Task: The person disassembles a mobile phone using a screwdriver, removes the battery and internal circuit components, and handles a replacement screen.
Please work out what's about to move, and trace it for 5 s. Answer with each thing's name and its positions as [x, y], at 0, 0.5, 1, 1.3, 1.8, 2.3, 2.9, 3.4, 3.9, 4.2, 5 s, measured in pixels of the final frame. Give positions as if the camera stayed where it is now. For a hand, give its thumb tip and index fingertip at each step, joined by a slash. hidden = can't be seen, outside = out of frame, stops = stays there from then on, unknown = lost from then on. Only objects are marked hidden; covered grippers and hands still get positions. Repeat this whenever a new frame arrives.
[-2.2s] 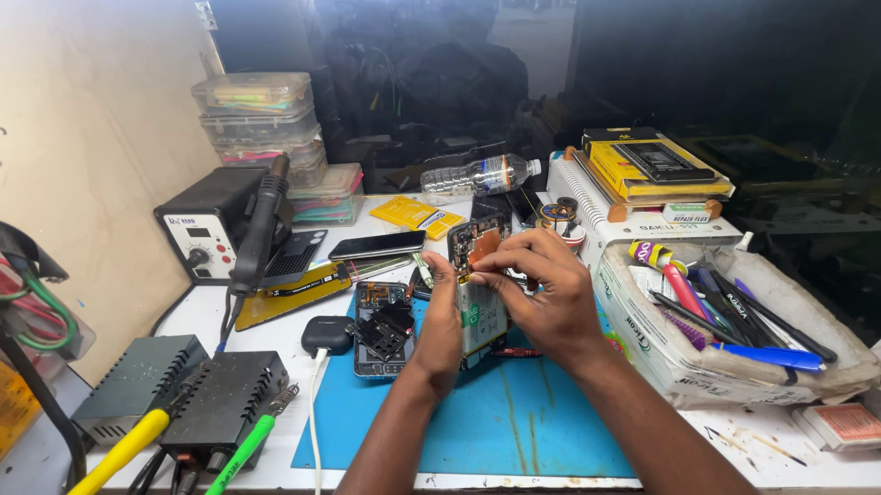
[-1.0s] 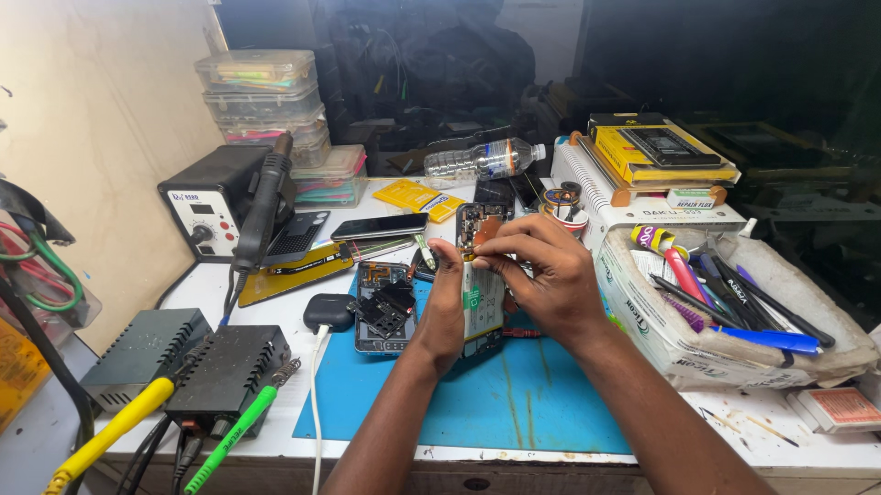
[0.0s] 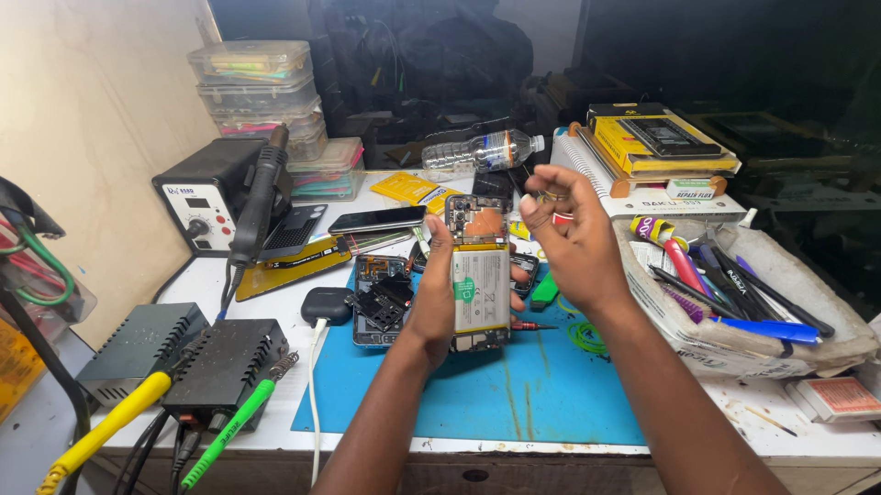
opened smartphone: [479, 272] [492, 273] [492, 274] [493, 274] [482, 271] [484, 272] [483, 273] [482, 272] [497, 245] [479, 249] [475, 250]
silver phone battery with yellow edges: [480, 289] [493, 288] [494, 288] [497, 287] [489, 285] [491, 286] [488, 286] [487, 286] [497, 262] [481, 262] hidden
left hand: [431, 221]/[511, 247] [470, 234]/[506, 240] [474, 238]/[493, 238] [478, 239]/[490, 232] [471, 235]/[482, 227] [470, 238]/[483, 235] [469, 238]/[481, 232] [472, 237]/[481, 229] [445, 191]/[528, 212] [438, 196]/[512, 210] [474, 193]/[488, 216]
right hand: [519, 206]/[526, 179] [519, 213]/[505, 218] [519, 214]/[504, 220] [519, 215]/[504, 216] [509, 235]/[495, 209] [506, 240]/[498, 208] [505, 239]/[499, 209] [502, 239]/[501, 208] [527, 211]/[511, 196] [525, 218]/[524, 192] [495, 244]/[485, 219]

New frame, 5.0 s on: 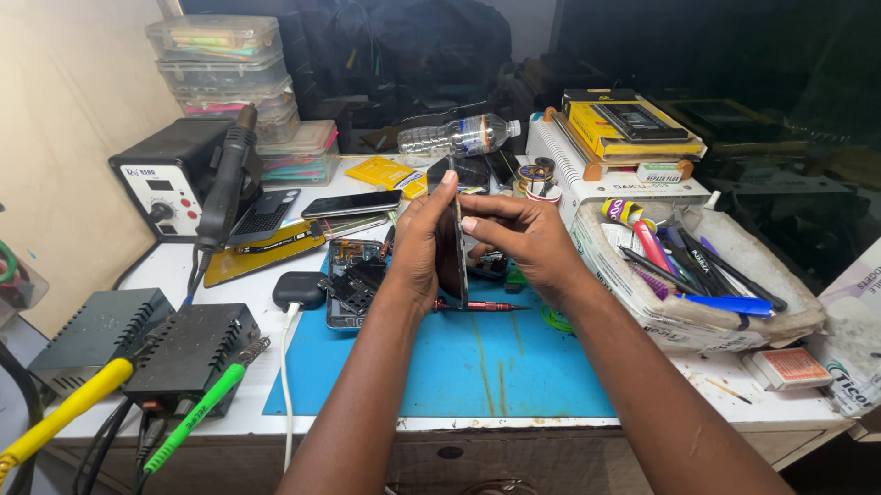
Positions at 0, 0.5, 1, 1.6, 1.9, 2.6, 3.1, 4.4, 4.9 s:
opened smartphone: [450, 234] [448, 233] [448, 235] [447, 234] [448, 233] [446, 233] [447, 234] [443, 224] [458, 201]
left hand: [448, 175]/[463, 200] [451, 177]/[460, 197] [451, 177]/[458, 197] [452, 178]/[453, 194] [451, 178]/[454, 196] [452, 178]/[453, 195] [452, 180]/[453, 195] [443, 173]/[432, 187] [424, 181]/[446, 175]
right hand: [470, 227]/[460, 202] [467, 229]/[459, 203] [469, 229]/[461, 202] [469, 229]/[461, 202] [468, 230]/[460, 203] [468, 230]/[460, 202] [468, 231]/[460, 203] [459, 236]/[455, 207] [486, 207]/[483, 193]

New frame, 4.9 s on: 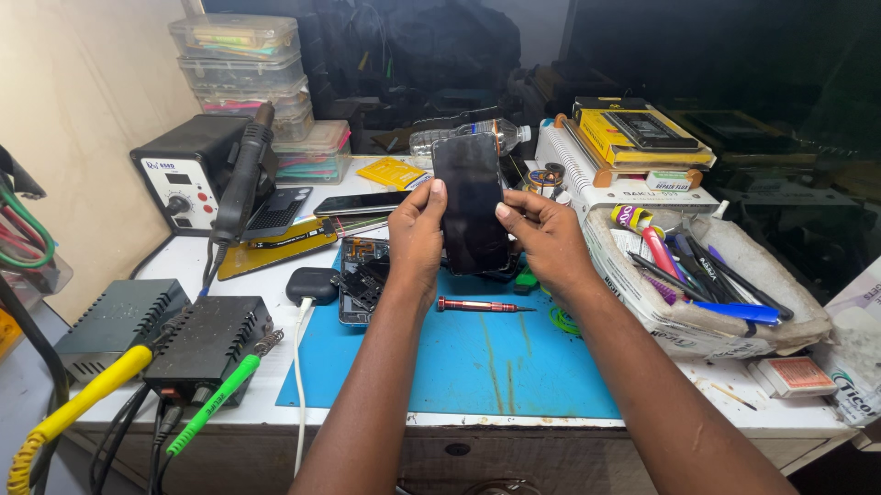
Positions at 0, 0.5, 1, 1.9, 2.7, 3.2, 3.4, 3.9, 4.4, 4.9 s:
opened smartphone: [471, 203] [474, 207] [474, 211] [475, 215] [477, 219] [477, 219] [477, 218] [471, 210] [453, 212] [403, 209]
red precision screwdriver: [482, 305] [482, 305] [482, 305] [482, 305] [482, 305] [482, 305] [482, 305] [482, 305] [482, 305] [461, 259]
left hand: [438, 183]/[460, 178] [444, 184]/[463, 183] [444, 188]/[462, 183] [445, 188]/[463, 186] [444, 191]/[465, 196] [445, 192]/[465, 196] [445, 192]/[465, 195] [442, 187]/[460, 183] [421, 187]/[439, 185] [368, 197]/[385, 186]
right hand: [498, 211]/[494, 196] [500, 213]/[495, 202] [503, 211]/[492, 205] [506, 209]/[489, 209] [511, 207]/[493, 207] [511, 205]/[493, 205] [511, 206]/[493, 206] [504, 208]/[494, 204] [494, 215]/[480, 218] [461, 272]/[464, 260]

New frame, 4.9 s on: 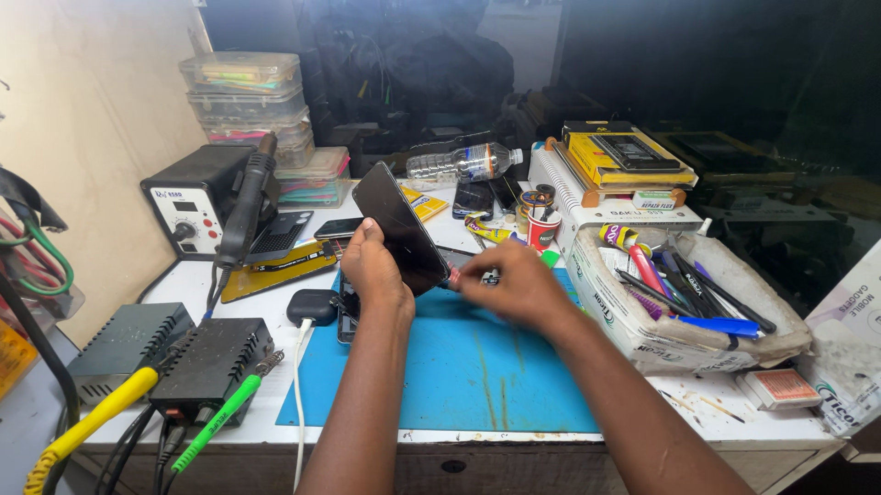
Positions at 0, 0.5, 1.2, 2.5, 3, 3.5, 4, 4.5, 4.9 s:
opened smartphone: [402, 230] [409, 232] [407, 242] hidden hidden [415, 288] [415, 285] [428, 288] [438, 281]
red precision screwdriver: [457, 279] [534, 257] hidden hidden hidden hidden hidden hidden hidden
left hand: [368, 219]/[385, 208] [376, 222]/[392, 212] [381, 227]/[388, 218] [364, 280]/[379, 279] [370, 278]/[383, 283] [414, 266]/[420, 276] [421, 251]/[415, 260] [432, 250]/[419, 260] [447, 247]/[432, 255]
right hand: [459, 290]/[462, 278] [533, 272]/[539, 258] [517, 253]/[525, 246] [383, 343]/[384, 333] [382, 340]/[383, 329] [483, 270]/[483, 262] [497, 262]/[497, 256] [514, 267]/[510, 258] [516, 259]/[516, 253]

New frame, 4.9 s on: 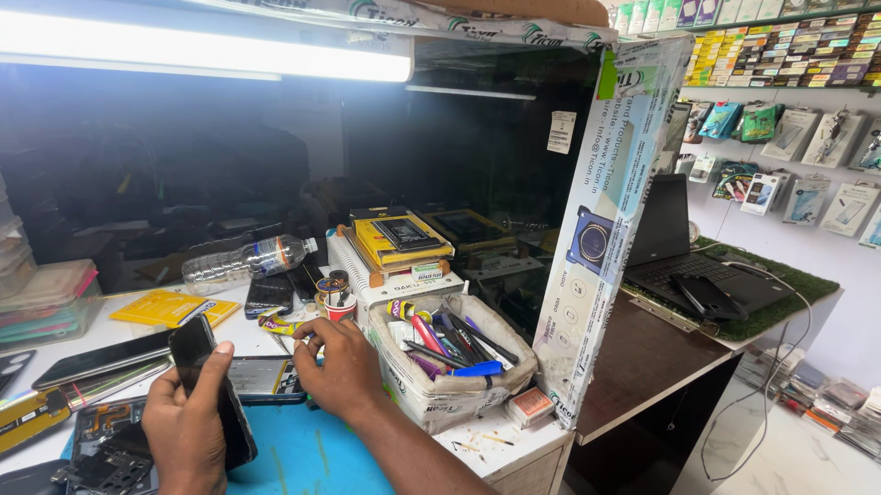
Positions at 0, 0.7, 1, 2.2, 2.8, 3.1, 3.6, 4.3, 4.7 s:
opened smartphone: [218, 391] [202, 386] [185, 367] [244, 360] [248, 361] [254, 365] [238, 359] stops
silver phone battery with yellow edges: hidden [195, 394] [189, 379] [242, 376] [247, 378] [251, 381] [243, 372] stops
left hand: [222, 352]/[210, 363] [150, 341]/[223, 333] [126, 323]/[236, 301] [211, 315]/[272, 322] [223, 317]/[279, 324] [236, 320]/[285, 329] [211, 317]/[258, 327] [216, 317]/[248, 303] [217, 317]/[245, 301]
right hand: [300, 346]/[300, 341] [308, 339]/[308, 326] [298, 345]/[298, 334] [275, 346]/[275, 330] [279, 344]/[281, 334] [283, 343]/[290, 338] [245, 393]/[242, 363] [254, 382]/[246, 346] [256, 373]/[251, 361]

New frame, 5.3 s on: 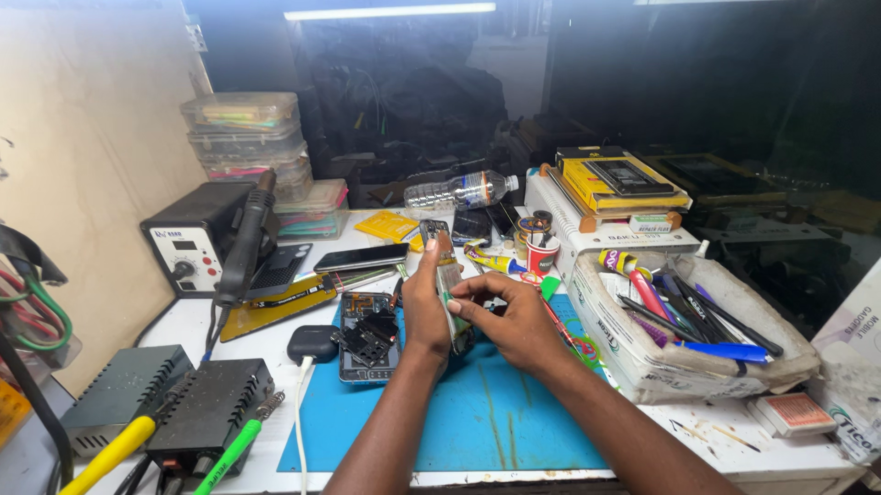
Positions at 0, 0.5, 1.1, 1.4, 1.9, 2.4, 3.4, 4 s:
opened smartphone: [445, 286] [444, 286] [444, 283] [441, 283] [445, 273] [447, 283] [456, 286] [471, 280]
silver phone battery with yellow edges: [449, 297] [449, 297] [449, 295] [447, 297] [450, 301] [452, 305] [456, 300] [469, 288]
left hand: [427, 247]/[450, 236] [427, 245]/[452, 251] [426, 244]/[451, 265] [422, 243]/[447, 266] [445, 246]/[441, 233] [451, 273]/[457, 279] [455, 280]/[468, 286] [439, 248]/[492, 275]
right hand: [456, 309]/[456, 297] [460, 303]/[454, 300] [460, 301]/[453, 302] [460, 303]/[454, 300] [461, 302]/[453, 292] [462, 300]/[477, 281] [455, 308]/[446, 313] [458, 306]/[469, 314]

